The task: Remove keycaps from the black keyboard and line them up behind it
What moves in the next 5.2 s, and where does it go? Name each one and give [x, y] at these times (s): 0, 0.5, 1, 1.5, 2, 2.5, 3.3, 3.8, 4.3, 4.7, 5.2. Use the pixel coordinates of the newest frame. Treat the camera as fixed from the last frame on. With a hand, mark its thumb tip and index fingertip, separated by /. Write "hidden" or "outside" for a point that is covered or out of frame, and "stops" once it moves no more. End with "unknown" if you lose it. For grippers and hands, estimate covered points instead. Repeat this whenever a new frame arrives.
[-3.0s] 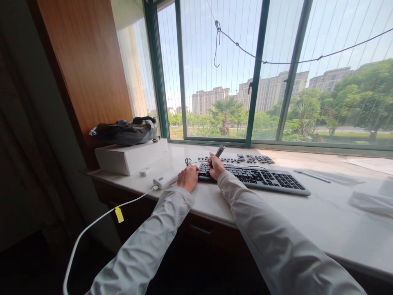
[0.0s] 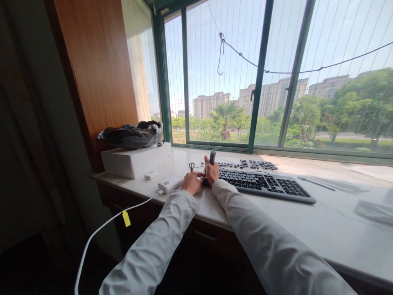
dark handheld prying tool: hidden [210, 162] [210, 163] [217, 161] [228, 157] [213, 157] [211, 166] [211, 167] [211, 167] [211, 168] [211, 161]
black keycap: hidden hidden hidden hidden [202, 171] [199, 163] stops
left hand: [204, 178]/[205, 175] [204, 178]/[204, 175] [204, 178]/[205, 175] [205, 177]/[205, 175] [202, 171]/[202, 171] [198, 164]/[197, 162] [198, 166]/[198, 165] stops

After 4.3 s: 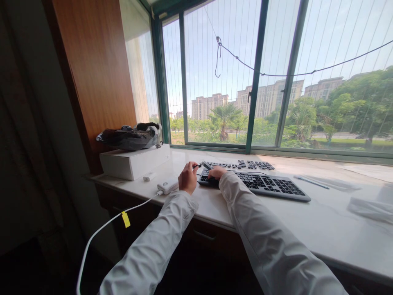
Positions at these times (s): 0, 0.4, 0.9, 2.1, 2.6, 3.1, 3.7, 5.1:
dark handheld prying tool: [209, 168] [209, 168] [209, 162] [223, 158] [280, 171] [284, 173] [280, 174] [281, 171]
black keycap: [199, 166] [199, 166] [200, 166] [196, 167] [199, 168] [204, 155] [203, 159] hidden
left hand: [197, 167]/[197, 165] [197, 167]/[197, 166] [198, 166]/[198, 166] [197, 169]/[196, 168] [199, 169]/[199, 167] [204, 157]/[203, 156] [202, 161]/[202, 160] [217, 151]/[213, 152]
right hand: [205, 175]/[207, 171] [207, 178]/[209, 175] [202, 166]/[205, 169] [219, 157]/[223, 162] [280, 173]/[283, 176] [288, 175]/[290, 178] [283, 176]/[286, 179] [286, 171]/[286, 177]

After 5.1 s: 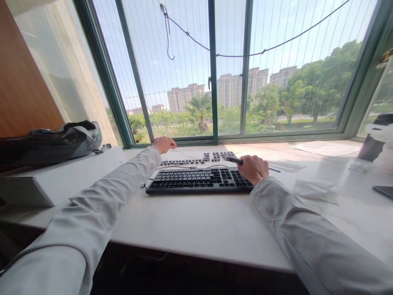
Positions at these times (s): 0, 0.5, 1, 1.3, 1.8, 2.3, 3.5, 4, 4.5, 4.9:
dark handheld prying tool: [238, 161] [241, 160] [223, 148] [219, 155] [219, 158] [218, 157] [216, 155] [214, 155] stops
left hand: [175, 148]/[173, 149] [203, 167]/[203, 167] [205, 171]/[205, 172] [206, 174]/[206, 175] [209, 176]/[208, 175] [206, 174]/[204, 174] [208, 176]/[204, 178] [207, 178]/[206, 176] stops
right hand: [241, 161]/[242, 167] [241, 158]/[241, 164] [214, 145]/[216, 157] [209, 151]/[212, 161] [209, 152]/[213, 160] [208, 151]/[212, 158] [206, 155]/[211, 162] [205, 155]/[210, 164] [203, 155]/[210, 165] [202, 161]/[211, 168]

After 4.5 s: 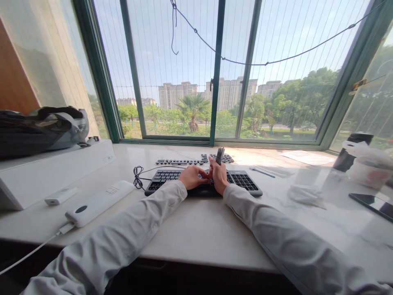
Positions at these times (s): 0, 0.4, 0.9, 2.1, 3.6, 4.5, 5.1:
black keycap: hidden hidden hidden hidden [206, 171] [202, 165] [190, 161]
left hand: [211, 182]/[208, 179] [211, 183]/[208, 180] [210, 183]/[207, 180] [211, 183]/[207, 180] [208, 175]/[206, 172] [202, 170]/[203, 166] [191, 160]/[189, 157]

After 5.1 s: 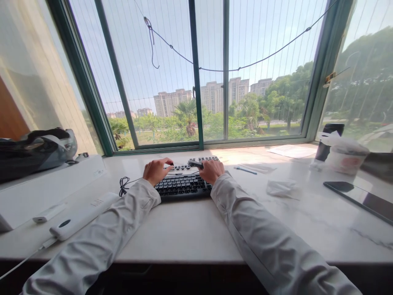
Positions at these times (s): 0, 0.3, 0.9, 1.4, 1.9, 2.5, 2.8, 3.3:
dark handheld prying tool: [198, 165] [203, 166] [208, 163] [208, 164] [207, 164] [201, 165] [200, 165] [197, 163]
black keycap: [172, 167] [173, 158] [186, 161] [187, 166] [187, 165] hidden hidden hidden
left hand: [174, 166]/[173, 163] [175, 159]/[174, 157] [187, 163]/[187, 162] [188, 165]/[187, 164] [189, 159]/[188, 159] [181, 174]/[179, 174] [180, 174]/[179, 174] [188, 181]/[187, 181]
right hand: [201, 167]/[204, 168] [208, 170]/[209, 170] [213, 167]/[213, 168] [213, 168]/[213, 168] [212, 168]/[213, 168] [204, 166]/[205, 165] [200, 166]/[202, 165] [188, 162]/[189, 168]

